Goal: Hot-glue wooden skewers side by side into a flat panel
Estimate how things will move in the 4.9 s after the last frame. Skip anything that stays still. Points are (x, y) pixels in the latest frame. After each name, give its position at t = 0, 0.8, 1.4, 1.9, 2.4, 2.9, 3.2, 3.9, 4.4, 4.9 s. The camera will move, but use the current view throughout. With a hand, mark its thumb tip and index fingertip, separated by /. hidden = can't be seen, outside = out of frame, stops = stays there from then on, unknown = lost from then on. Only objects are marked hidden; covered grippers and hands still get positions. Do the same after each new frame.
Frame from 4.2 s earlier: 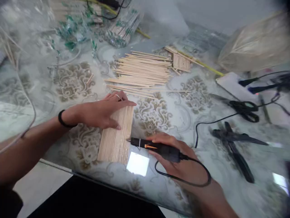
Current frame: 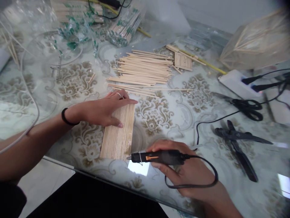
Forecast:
black hot glue gun with orange trigger: (159, 157) (155, 158) (154, 151) (154, 147) (155, 141) (154, 135) (154, 131) (153, 123) (153, 118) (154, 114)
right hand: (155, 157)/(153, 154) (157, 159)/(150, 156) (150, 152)/(150, 152) (150, 148)/(151, 148) (152, 142)/(152, 141) (151, 137)/(150, 134) (151, 133)/(149, 131) (151, 126)/(150, 121) (152, 122)/(150, 118) (150, 118)/(147, 113)

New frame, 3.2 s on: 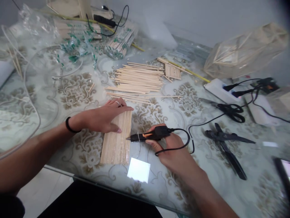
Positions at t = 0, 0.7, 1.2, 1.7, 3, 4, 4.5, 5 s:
black hot glue gun with orange trigger: (150, 135) (150, 128) (149, 123) (150, 120) (150, 113) (152, 111) (152, 112) (151, 119)
left hand: (121, 130)/(134, 111) (121, 130)/(133, 111) (120, 130)/(133, 111) (120, 130)/(133, 111) (121, 130)/(134, 106) (121, 131)/(124, 111) stops
right hand: (148, 138)/(147, 135) (148, 131)/(147, 126) (148, 127)/(147, 123) (147, 123)/(144, 119) (148, 116)/(146, 112) (149, 113)/(148, 108) (149, 116)/(147, 111) (148, 124)/(143, 119)

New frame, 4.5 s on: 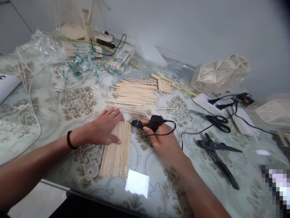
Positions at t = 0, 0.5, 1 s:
black hot glue gun with orange trigger: (149, 124) (147, 130) (174, 146)
right hand: (146, 127)/(144, 122) (146, 135)/(141, 130) (173, 150)/(171, 143)

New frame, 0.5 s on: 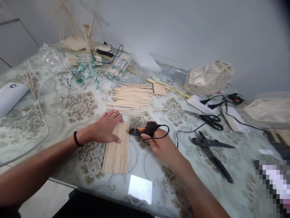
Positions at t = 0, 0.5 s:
black hot glue gun with orange trigger: (145, 130) (168, 142)
right hand: (143, 134)/(139, 130) (167, 146)/(166, 140)

